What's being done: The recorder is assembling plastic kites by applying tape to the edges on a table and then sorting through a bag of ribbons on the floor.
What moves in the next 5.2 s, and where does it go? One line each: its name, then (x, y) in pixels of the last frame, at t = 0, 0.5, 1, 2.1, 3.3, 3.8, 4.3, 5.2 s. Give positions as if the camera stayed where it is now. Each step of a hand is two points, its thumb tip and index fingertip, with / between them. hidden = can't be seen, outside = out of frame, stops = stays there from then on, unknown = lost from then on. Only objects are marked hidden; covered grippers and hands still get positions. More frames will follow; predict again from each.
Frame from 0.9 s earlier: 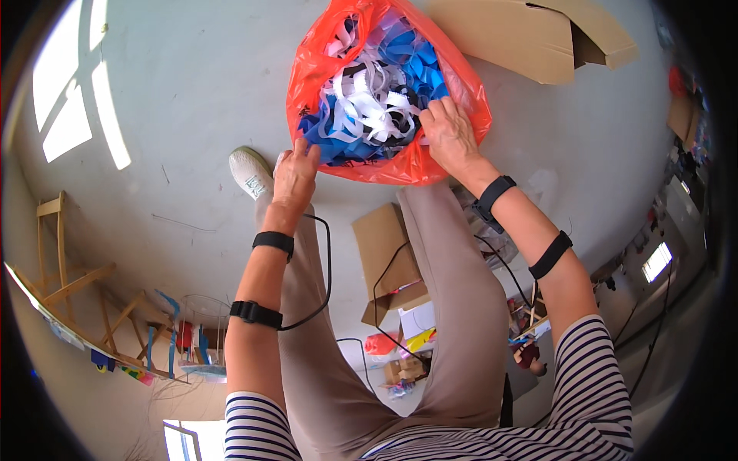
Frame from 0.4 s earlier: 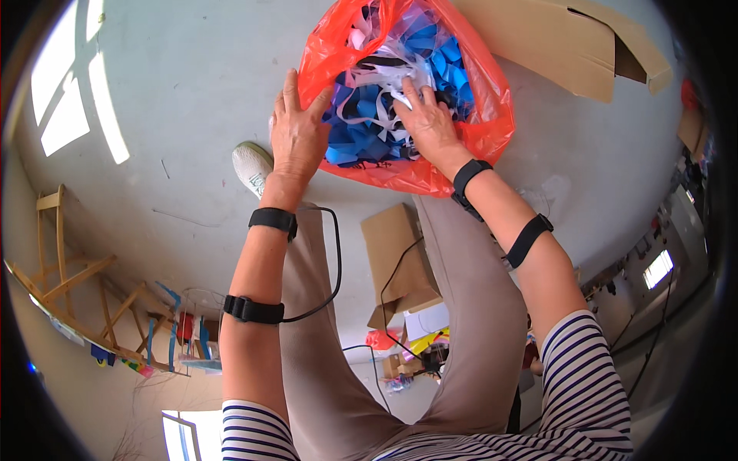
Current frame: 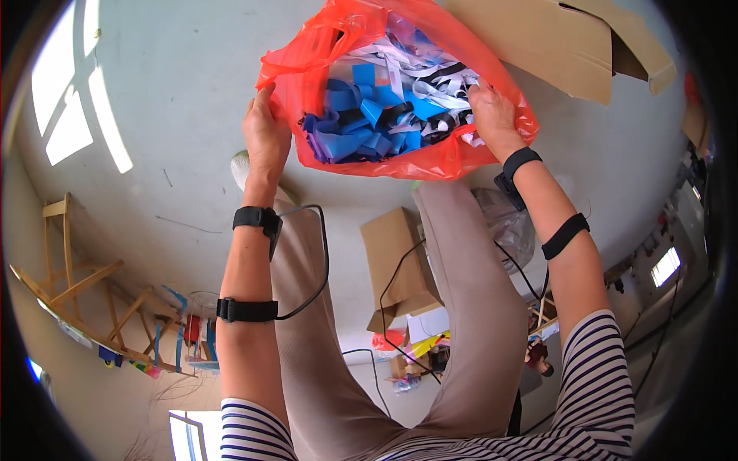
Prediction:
red plastic bag of ribbons: (394, 92) (383, 95) (366, 100) (378, 106) (364, 115) (355, 114) (364, 100) (412, 130)
left hand: (275, 114)/(273, 84) (283, 125)/(265, 95) (265, 147)/(250, 98) (270, 150)/(261, 101) (263, 157)/(257, 109) (265, 154)/(258, 109) (264, 155)/(258, 107) (370, 169)/(370, 140)
right hand: (481, 102)/(480, 99) (403, 106)/(397, 87) (402, 118)/(392, 110) (374, 170)/(367, 167) (360, 140)/(355, 132) (348, 132)/(343, 121) (336, 122)/(332, 117) (390, 164)/(372, 149)

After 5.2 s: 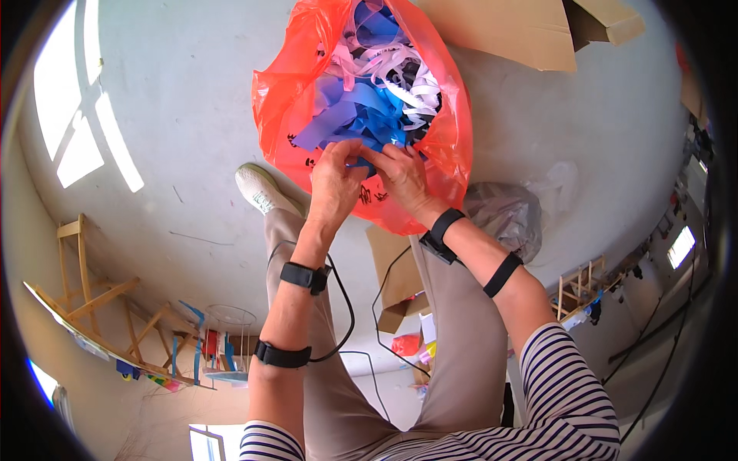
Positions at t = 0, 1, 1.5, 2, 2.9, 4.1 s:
red plastic bag of ribbons: (367, 109) (367, 109) (367, 109) (367, 109) (367, 109) (351, 92)
wide blue ribbon: (364, 159) (379, 161) (406, 176) (360, 194) (338, 211) (276, 147)
left hand: (358, 168)/(356, 141) (368, 176)/(367, 163) (367, 186)/(372, 175) (371, 215)/(362, 181) (351, 219)/(347, 170) (278, 138)/(275, 108)
right hand: (380, 163)/(361, 150) (390, 161)/(389, 166) (417, 183)/(415, 176) (371, 226)/(367, 218) (346, 240)/(339, 241) (380, 167)/(375, 169)

